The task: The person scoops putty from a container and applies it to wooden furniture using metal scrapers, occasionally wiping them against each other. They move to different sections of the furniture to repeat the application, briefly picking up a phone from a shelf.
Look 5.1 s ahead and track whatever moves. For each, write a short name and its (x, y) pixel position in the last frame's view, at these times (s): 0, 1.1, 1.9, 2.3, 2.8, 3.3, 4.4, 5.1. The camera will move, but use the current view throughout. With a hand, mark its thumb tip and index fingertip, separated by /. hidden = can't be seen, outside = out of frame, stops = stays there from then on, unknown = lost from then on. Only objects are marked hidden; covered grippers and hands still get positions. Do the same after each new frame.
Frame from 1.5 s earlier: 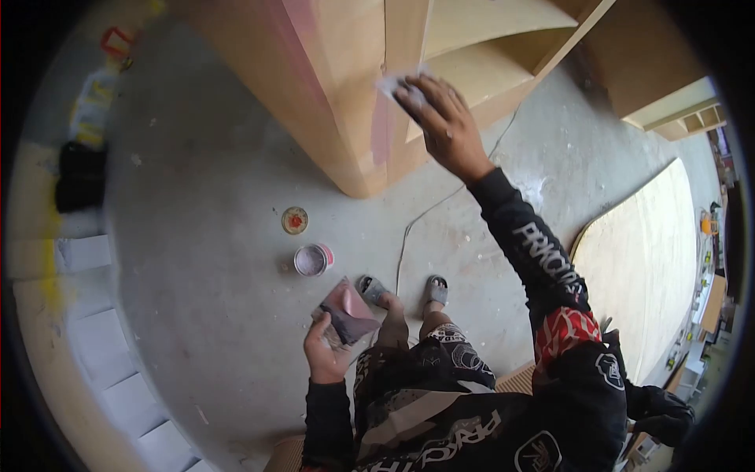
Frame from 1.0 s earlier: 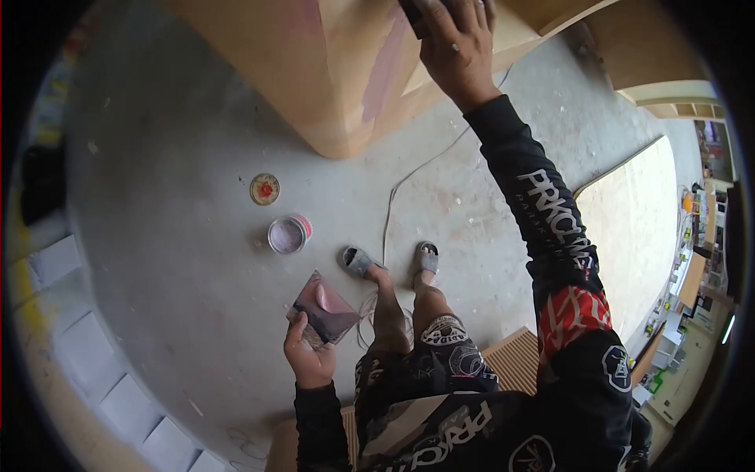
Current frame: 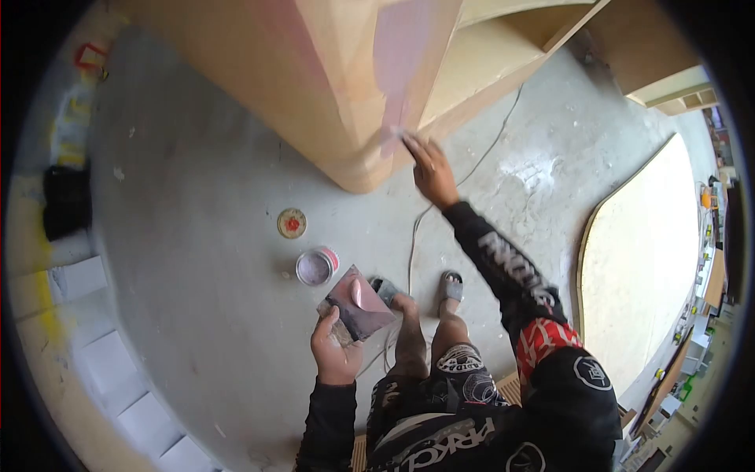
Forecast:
metal scraper with pink putty: (356, 306) (349, 342) (336, 337) (338, 321) (373, 321) outside (342, 337) (357, 268)
grey metal scraper: (398, 136) (501, 248) (397, 70) (398, 116) (436, 346) (484, 389) (414, 25) (492, 245)
left hand: (333, 309)/(338, 293) (333, 369)/(359, 348) (334, 350)/(336, 330) (329, 340)/(329, 323) (347, 321)/(359, 309) outside (338, 364)/(330, 334) (336, 341)/(302, 257)
right hand: (420, 160)/(404, 137) (528, 262)/(510, 228) (415, 97)/(385, 71) (406, 133)/(386, 114) (460, 368)/(456, 384) (524, 379)/(497, 375) (436, 61)/(399, 21) (502, 256)/(479, 222)

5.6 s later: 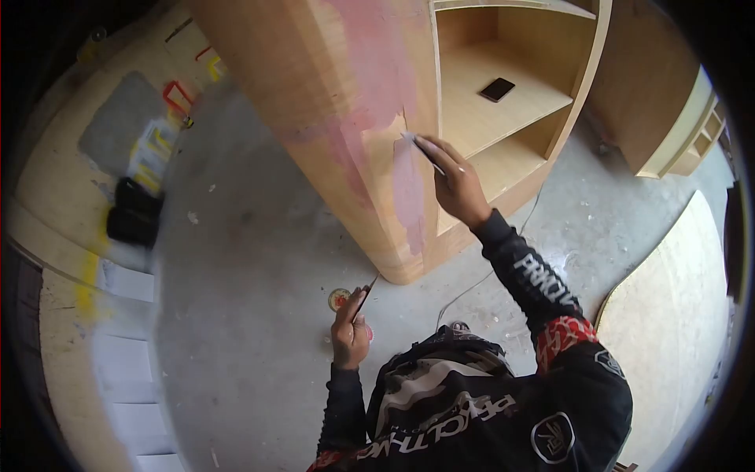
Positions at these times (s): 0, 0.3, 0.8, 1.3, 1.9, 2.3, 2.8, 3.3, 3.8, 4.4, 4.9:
metal scraper with pink putty: (365, 299) (356, 318) (366, 304) (359, 291) (358, 289) (371, 299) (365, 334) (317, 324) (341, 318) (389, 336) (388, 327)
grey metal scraper: (419, 147) (413, 143) (405, 131) (418, 207) (423, 301) (409, 282) (394, 274) (396, 356) (389, 325) (416, 138) (410, 134)
left hand: (360, 312)/(361, 294) (356, 327)/(355, 311) (358, 316)/(364, 306) (343, 300)/(343, 290) (339, 291)/(345, 275) (359, 309)/(355, 294) (346, 339)/(352, 326) (329, 347)/(304, 328) (335, 333)/(336, 325) (365, 328)/(374, 335) (365, 323)/(373, 318)
right hand: (436, 164)/(423, 137) (416, 163)/(401, 142) (417, 147)/(394, 128) (427, 219)/(409, 207) (436, 309)/(421, 295) (421, 285)/(412, 280) (398, 269)/(388, 281) (395, 339)/(385, 339) (396, 322)/(401, 318) (439, 153)/(425, 132) (426, 156)/(404, 134)

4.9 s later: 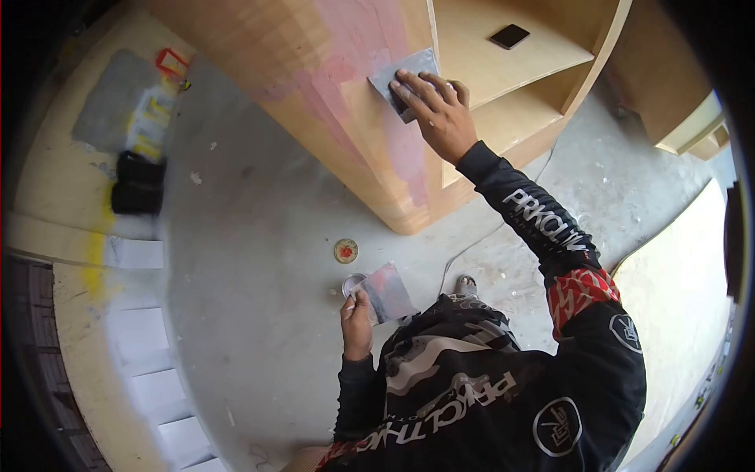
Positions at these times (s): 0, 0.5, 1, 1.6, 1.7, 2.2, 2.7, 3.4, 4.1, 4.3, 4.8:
metal scraper with pink putty: (385, 295) (382, 290) (381, 286) (351, 290) (352, 288) (322, 293) (300, 297) (332, 324) (331, 287) (367, 279) (379, 287)
grey metal scraper: (405, 83) (424, 129) (389, 83) (411, 180) (409, 213) (406, 295) (363, 344) (351, 290) (373, 298) (411, 213) outside
left hand: (359, 291)/(369, 285) (356, 286)/(366, 288) (354, 282)/(367, 284) (335, 296)/(337, 290) (338, 295)/(339, 289) (305, 296)/(311, 273) (289, 308)/(291, 299) (310, 315)/(319, 321) (323, 315)/(324, 302) (357, 294)/(369, 281) (379, 298)/(380, 280)
right hand: (424, 108)/(397, 83) (441, 149)/(419, 129) (406, 108)/(380, 83) (424, 186)/(407, 173) (420, 222)/(400, 209) (414, 297)/(404, 279) (370, 329)/(369, 329) (354, 295)/(357, 285) (396, 287)/(381, 283) (436, 203)/(418, 185) (391, 13)/outside

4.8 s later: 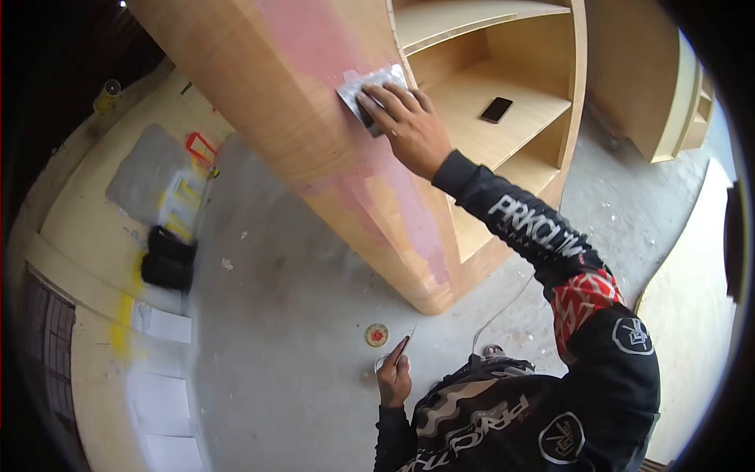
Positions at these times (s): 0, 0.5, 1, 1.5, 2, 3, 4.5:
metal scraper with pink putty: (403, 346) (411, 342) (406, 338) (383, 355) (364, 371) (479, 435) (435, 373)
grey metal scraper: (373, 98) (365, 81) (397, 161) (385, 155) (411, 383) hidden (490, 404)
left hand: (404, 355)/(404, 340) (409, 351)/(409, 338) (404, 350)/(401, 337) (374, 362)/(376, 352) (351, 371)/(357, 358) (459, 435)/(466, 427) (426, 385)/(430, 369)
right hand: (389, 125)/(365, 98) (387, 106)/(358, 82) (412, 170)/(388, 149) (401, 171)/(374, 151) (431, 388)/(406, 376) (499, 398)/(486, 406) (496, 403)/(492, 395)

